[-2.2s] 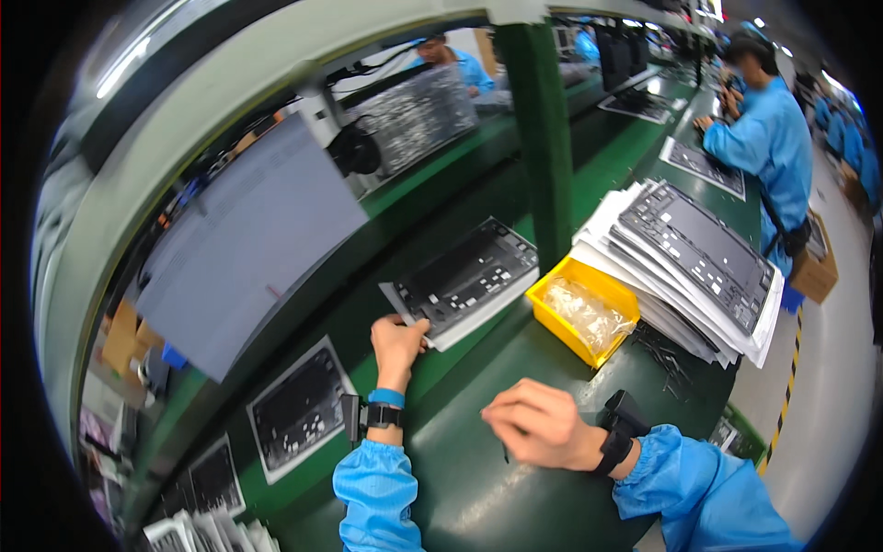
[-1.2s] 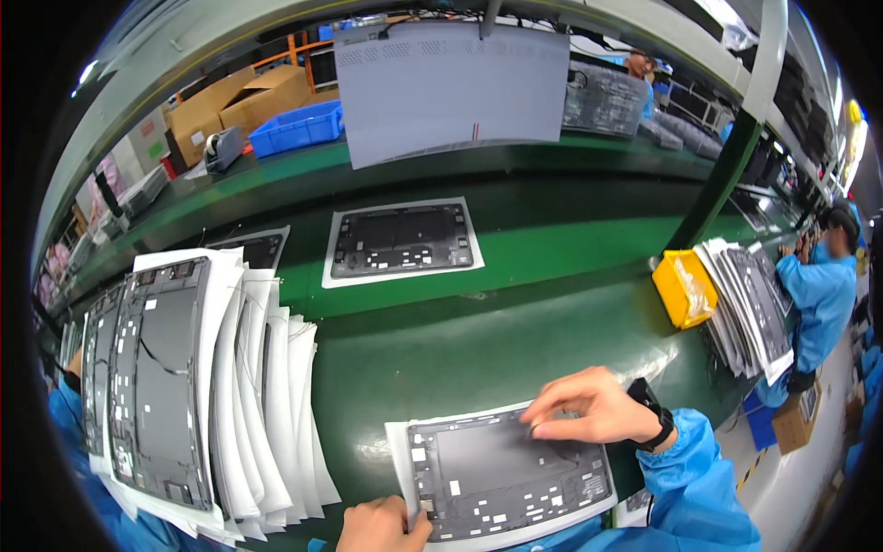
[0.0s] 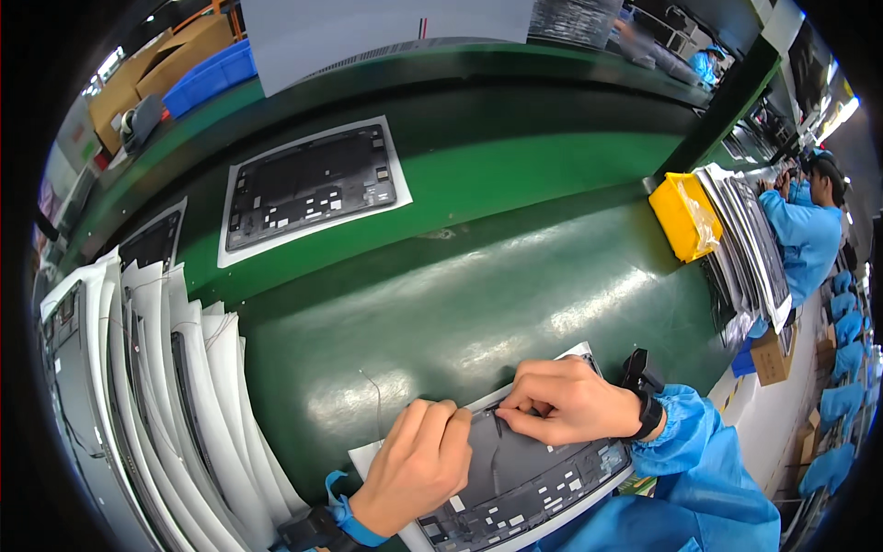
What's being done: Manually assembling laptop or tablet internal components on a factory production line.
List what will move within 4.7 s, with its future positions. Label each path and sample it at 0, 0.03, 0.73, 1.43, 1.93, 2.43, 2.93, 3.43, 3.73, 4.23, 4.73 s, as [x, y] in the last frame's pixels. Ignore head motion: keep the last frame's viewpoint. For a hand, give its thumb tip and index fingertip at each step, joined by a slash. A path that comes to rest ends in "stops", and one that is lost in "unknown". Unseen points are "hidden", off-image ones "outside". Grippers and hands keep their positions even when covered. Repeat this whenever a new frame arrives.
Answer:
dark tablet housing on white foam sheet: [517, 476] [518, 476] [530, 466] [538, 461] [538, 454] [541, 456] [544, 454] [544, 453] [544, 452] [540, 439] [549, 436]
thin black flex cable: [497, 453] [497, 452] [527, 441] [547, 437] [540, 437] [544, 436] [554, 427] [550, 429] [554, 430] [564, 431] [564, 431]
left hand: [455, 442]/[461, 413] [455, 443]/[461, 411] [465, 442]/[487, 411] [491, 409]/[491, 404] [487, 404]/[492, 405] [493, 403]/[496, 400] [496, 405]/[496, 401] [494, 407]/[496, 402] [496, 401]/[495, 397] [468, 418]/[465, 404] [455, 424]/[459, 414]
right hand: [506, 417]/[514, 410] [506, 417]/[514, 410] [515, 402]/[516, 395] [522, 405]/[541, 395] [525, 401]/[546, 395] [535, 402]/[550, 392] [532, 399]/[546, 390] [530, 400]/[550, 391] [529, 391]/[543, 385] [571, 321]/[575, 317] [565, 323]/[587, 316]

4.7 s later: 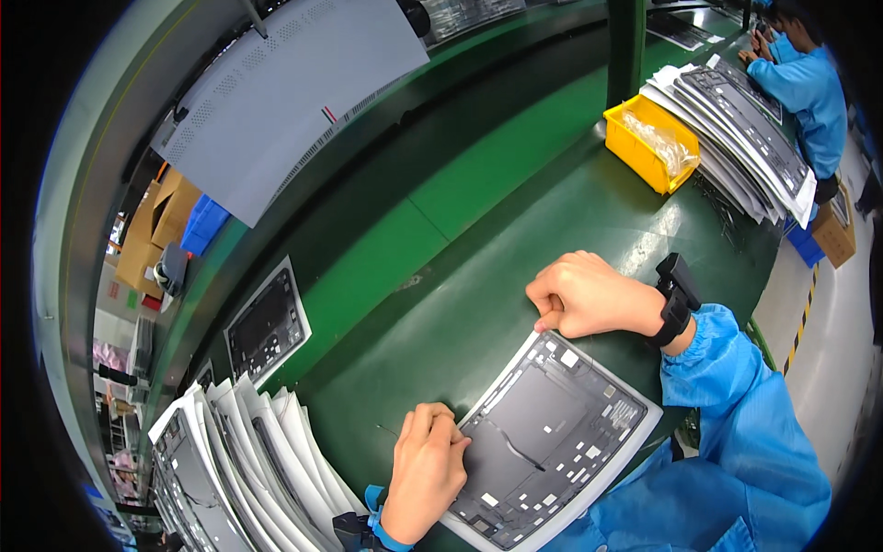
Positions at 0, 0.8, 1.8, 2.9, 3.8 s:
dark tablet housing on white foam sheet: [544, 439] [528, 439] [466, 376] hidden hidden
thin black flex cable: [512, 447] [512, 447] [454, 376] hidden hidden
left hand: [461, 441]/[454, 436] [457, 446]/[449, 431] [400, 349]/[404, 333] [390, 218]/[389, 215] [495, 302]/[491, 309]
right hand: [545, 324]/[563, 312] [527, 290]/[547, 285] [522, 255]/[542, 262] [530, 270]/[522, 253] [531, 268]/[520, 249]

